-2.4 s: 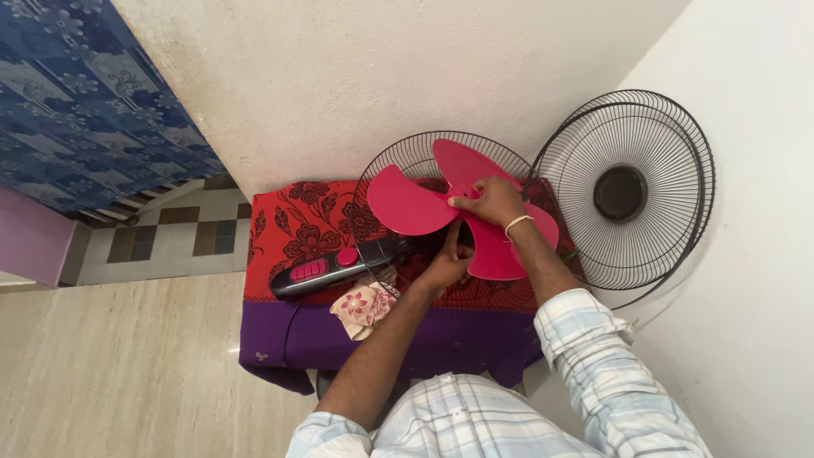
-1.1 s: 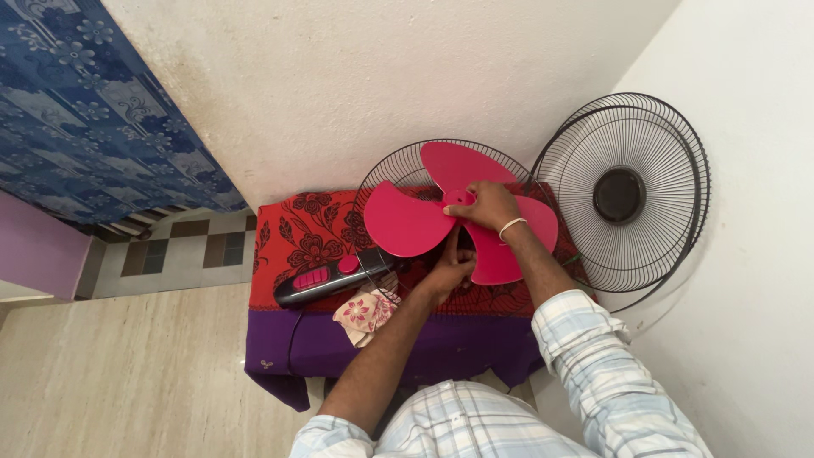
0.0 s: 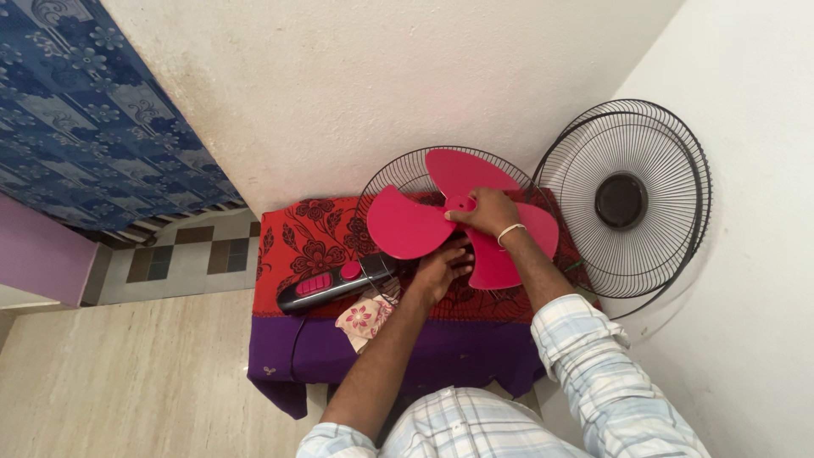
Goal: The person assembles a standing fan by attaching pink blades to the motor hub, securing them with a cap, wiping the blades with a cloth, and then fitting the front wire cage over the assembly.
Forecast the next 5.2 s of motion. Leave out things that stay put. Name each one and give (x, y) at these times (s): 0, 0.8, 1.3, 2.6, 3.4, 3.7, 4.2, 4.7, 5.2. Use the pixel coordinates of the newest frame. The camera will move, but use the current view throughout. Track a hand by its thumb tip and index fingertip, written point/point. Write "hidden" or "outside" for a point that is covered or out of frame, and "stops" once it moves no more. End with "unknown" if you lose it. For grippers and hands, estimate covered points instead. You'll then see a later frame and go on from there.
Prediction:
left hand: (460, 249)/(462, 236) (479, 289)/(483, 278) (454, 258)/(452, 232) (452, 248)/(449, 238) (456, 226)/(454, 224) (452, 227)/(450, 216) (435, 233)/(436, 221) (431, 236)/(437, 224) (425, 234)/(435, 221)
right hand: (449, 219)/(471, 207) (450, 233)/(464, 202) (451, 230)/(466, 197) (456, 220)/(474, 208) (451, 217)/(467, 204) (447, 220)/(463, 213) (445, 229)/(462, 205) (447, 234)/(460, 201) (448, 234)/(455, 202)

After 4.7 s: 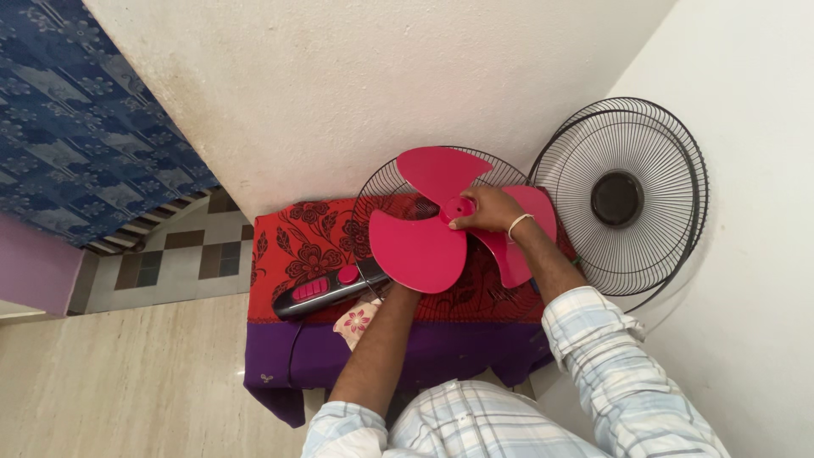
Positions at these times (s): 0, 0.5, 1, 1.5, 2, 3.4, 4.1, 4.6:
left hand: (433, 233)/(439, 221) (427, 231)/(437, 218) (435, 224)/(447, 216) (425, 222)/(440, 214) (368, 202)/(397, 204) (406, 245)/(387, 227) (458, 242)/(456, 217) (460, 249)/(453, 213)
right hand: (450, 230)/(461, 197) (451, 230)/(457, 198) (454, 229)/(464, 194) (452, 227)/(458, 195) (457, 234)/(462, 197) (455, 236)/(477, 201) (458, 231)/(468, 203) (461, 239)/(471, 209)

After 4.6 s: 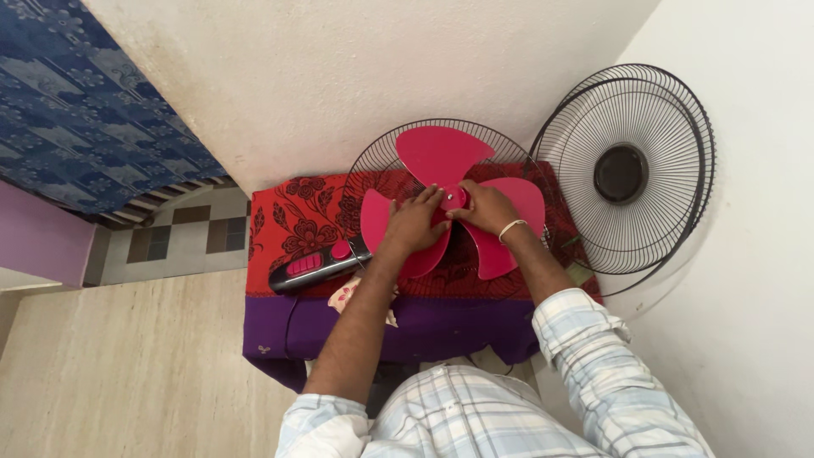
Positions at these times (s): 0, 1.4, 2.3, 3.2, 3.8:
left hand: (447, 228)/(440, 189) (438, 244)/(435, 188) (440, 239)/(439, 188) (452, 202)/(448, 197) (456, 196)/(455, 192)
right hand: (449, 217)/(460, 185) (450, 221)/(463, 187) (444, 225)/(455, 183) (621, 278)/(615, 273) (518, 272)/(531, 251)

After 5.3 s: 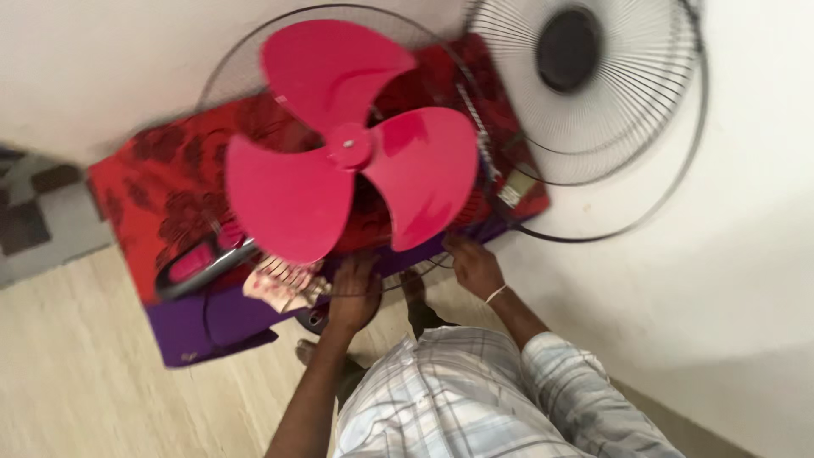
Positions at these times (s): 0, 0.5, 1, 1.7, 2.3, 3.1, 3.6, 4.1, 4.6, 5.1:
pink three-blade fan propeller: (350, 146) (350, 146) (350, 146) (350, 146) (350, 146) (350, 146) (350, 146) (342, 166) (355, 149) (356, 150)
small black blade cap: hidden hidden hidden hidden hidden hidden (595, 172) (323, 167) (338, 164) (336, 167)
left hand: (375, 279)/(373, 257) (354, 232)/(330, 211) (349, 223)/(327, 205) (331, 194)/(307, 175) (343, 208)/(323, 187) (377, 271)/(370, 243) (390, 354)/(413, 324) (323, 235)/(298, 196) (350, 191)/(313, 145) (355, 190)/(315, 141)
right hand: (458, 260)/(455, 258) (522, 244)/(520, 231) (496, 250)/(491, 244) (437, 200)/(432, 194) (446, 211)/(444, 205) (434, 213)/(434, 205) (589, 177)/(604, 166) (337, 180)/(299, 142) (346, 176)/(305, 138) (334, 187)/(327, 139)

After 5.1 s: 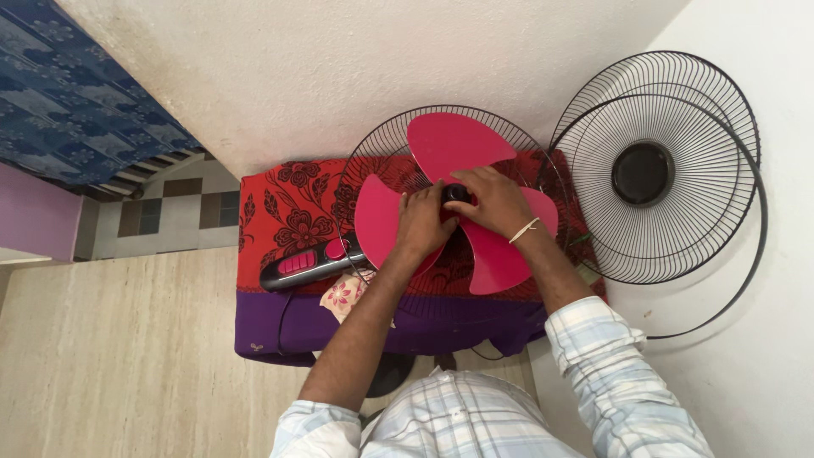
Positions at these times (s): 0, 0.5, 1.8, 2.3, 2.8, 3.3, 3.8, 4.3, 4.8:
small black blade cap: (455, 195) (493, 161) (464, 191) (456, 195) stops
left hand: (454, 223)/(438, 179) (463, 232)/(450, 176) (461, 221)/(457, 173) (425, 225)/(408, 183) (402, 241)/(385, 215) stops
right hand: (449, 208)/(455, 174) (486, 171)/(488, 163) (469, 207)/(464, 179) (458, 206)/(452, 186) (448, 202)/(471, 185) (453, 202)/(483, 196) (441, 202)/(471, 187) (455, 191)/(478, 195) (455, 203)/(461, 184)

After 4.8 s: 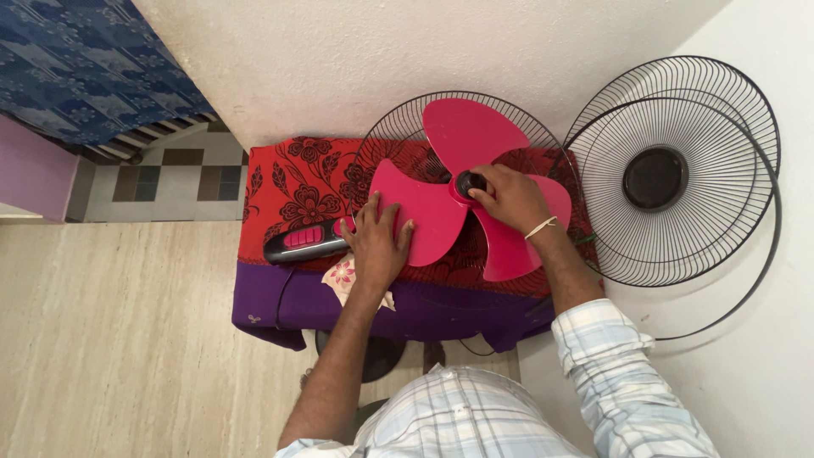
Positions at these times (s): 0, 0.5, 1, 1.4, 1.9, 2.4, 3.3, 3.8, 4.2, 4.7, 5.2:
left hand: (411, 223)/(394, 206) (411, 225)/(394, 208) (411, 222)/(395, 206) (411, 223)/(396, 206) (411, 222)/(395, 205) (411, 222)/(395, 205) (408, 219)/(390, 199) (398, 213)/(382, 200) (381, 215)/(352, 199) (353, 211)/(330, 196) (364, 210)/(350, 196)
right hand: (469, 194)/(476, 175) (464, 191)/(474, 169) (474, 190)/(470, 146) (492, 189)/(475, 137) (477, 196)/(466, 152) (479, 197)/(460, 154) (474, 195)/(466, 185) (460, 195)/(469, 169) (461, 189)/(465, 178) (500, 188)/(474, 159) (470, 200)/(472, 160)

